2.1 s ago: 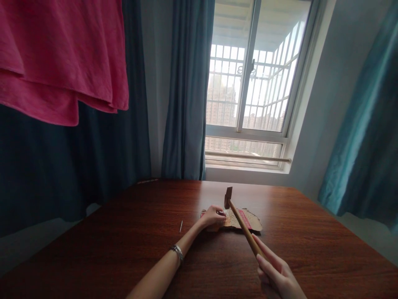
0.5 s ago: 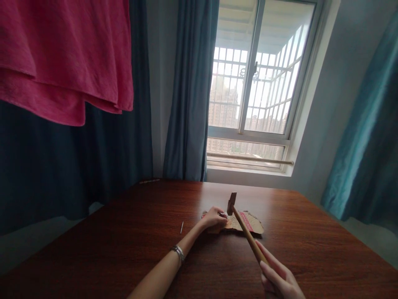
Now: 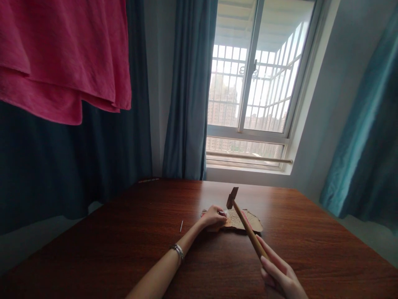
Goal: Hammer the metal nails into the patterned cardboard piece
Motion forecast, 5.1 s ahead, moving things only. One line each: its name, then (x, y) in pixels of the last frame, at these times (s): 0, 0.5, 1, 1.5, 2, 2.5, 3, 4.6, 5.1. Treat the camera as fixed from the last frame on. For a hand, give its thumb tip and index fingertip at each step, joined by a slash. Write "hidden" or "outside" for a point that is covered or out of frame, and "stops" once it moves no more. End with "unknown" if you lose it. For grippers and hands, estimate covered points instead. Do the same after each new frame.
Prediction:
left hand: (227, 220)/(226, 219) (226, 220)/(226, 219) (226, 219)/(226, 219) (226, 220)/(226, 219) (226, 220)/(226, 219) (226, 220)/(226, 219) (226, 220)/(226, 219) (215, 199)/(218, 206) (216, 200)/(218, 206)

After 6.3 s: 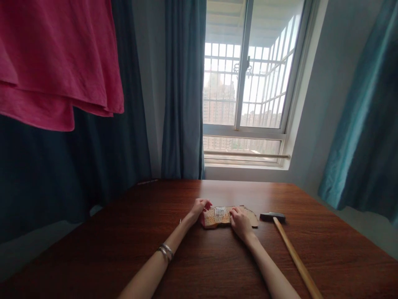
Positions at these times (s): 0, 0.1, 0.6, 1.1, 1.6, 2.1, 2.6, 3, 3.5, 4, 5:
metal nail: (180, 221) (180, 222) (179, 225) (187, 220) (196, 214) (222, 206) (225, 209) (225, 211) (229, 209) (231, 209) (224, 206)
left hand: (208, 199)/(210, 205) (203, 198)/(204, 204) (176, 227)/(175, 226) (179, 227)/(181, 222) (192, 217)/(192, 220) (223, 208)/(223, 210) (225, 211)/(225, 213) (224, 213)/(225, 214) (224, 208)/(225, 210) (218, 197)/(219, 201) (224, 204)/(225, 204)
right hand: (233, 216)/(229, 214) (233, 216)/(229, 215) (233, 217)/(229, 216) (233, 218)/(230, 216) (233, 217)/(229, 215) (228, 215)/(226, 214) (227, 214)/(225, 215) (225, 215)/(223, 217) (228, 213)/(228, 215) (231, 211)/(230, 212) (225, 209)/(223, 210)

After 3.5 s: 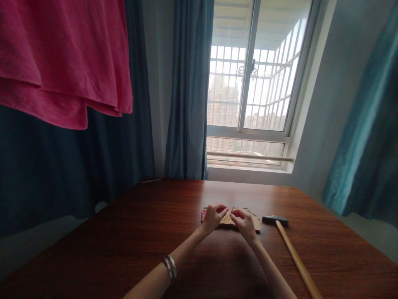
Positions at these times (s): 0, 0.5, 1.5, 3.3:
left hand: (227, 209)/(228, 211) (221, 197)/(222, 202) (227, 205)/(228, 204) unknown

